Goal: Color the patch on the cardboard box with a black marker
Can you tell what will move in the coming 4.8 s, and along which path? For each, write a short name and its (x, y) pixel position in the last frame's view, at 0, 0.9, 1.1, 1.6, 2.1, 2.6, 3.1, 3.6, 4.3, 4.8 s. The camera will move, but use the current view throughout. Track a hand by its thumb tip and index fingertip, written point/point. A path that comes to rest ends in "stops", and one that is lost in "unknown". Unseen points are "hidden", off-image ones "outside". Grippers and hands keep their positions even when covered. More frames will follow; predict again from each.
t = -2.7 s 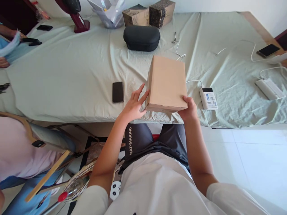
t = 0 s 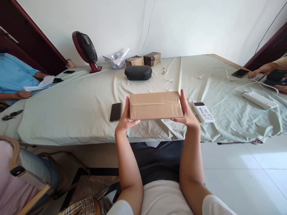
cardboard box with black patch: (156, 106) (158, 97) (151, 98) (159, 94) (156, 93) (147, 88) (149, 100) (154, 86) (151, 101) (153, 101)
left hand: (141, 120)/(128, 97) (148, 120)/(140, 101) (146, 118)/(141, 106) (142, 112)/(144, 103) (136, 104)/(134, 99) (134, 101)/(130, 99) (129, 101)/(136, 103) (159, 100)/(129, 95) (143, 120)/(142, 91) (140, 118)/(136, 88)
right hand: (169, 119)/(179, 87) (162, 113)/(163, 96) (160, 117)/(163, 93) (171, 99)/(165, 96) (163, 101)/(162, 94) (157, 105)/(164, 93) (163, 99)/(159, 98) (163, 104)/(157, 95) (169, 117)/(165, 85) (167, 115)/(166, 86)

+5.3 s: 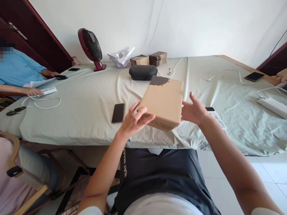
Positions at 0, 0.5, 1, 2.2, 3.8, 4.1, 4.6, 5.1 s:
cardboard box with black patch: (162, 103) (164, 110) (161, 108) (155, 109) (163, 105) (165, 105) (162, 106) (162, 106)
black marker: hidden hidden hidden hidden (207, 109) (215, 115) (188, 121) (184, 119)
left hand: (145, 116)/(155, 116) (150, 117)/(146, 101) (143, 106)/(144, 92) (146, 120)/(144, 100) (160, 123)/(144, 104) (164, 124)/(145, 105) stops

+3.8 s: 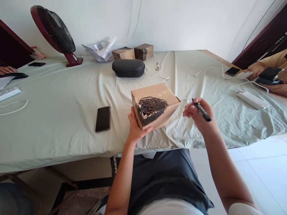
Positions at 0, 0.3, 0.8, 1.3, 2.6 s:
cardboard box with black patch: (154, 106) (156, 106) (153, 108) (153, 109) (149, 111)
black marker: (201, 110) (219, 127) (187, 134) (181, 131) (193, 89)
left hand: (152, 127)/(132, 107) (156, 128)/(133, 108) (157, 128)/(134, 111) (157, 128)/(134, 111) (152, 133)/(128, 116)
right hand: (191, 106)/(193, 104) (185, 116)/(180, 110) (160, 119)/(160, 122) (159, 116)/(155, 115) (170, 91)/(176, 97)

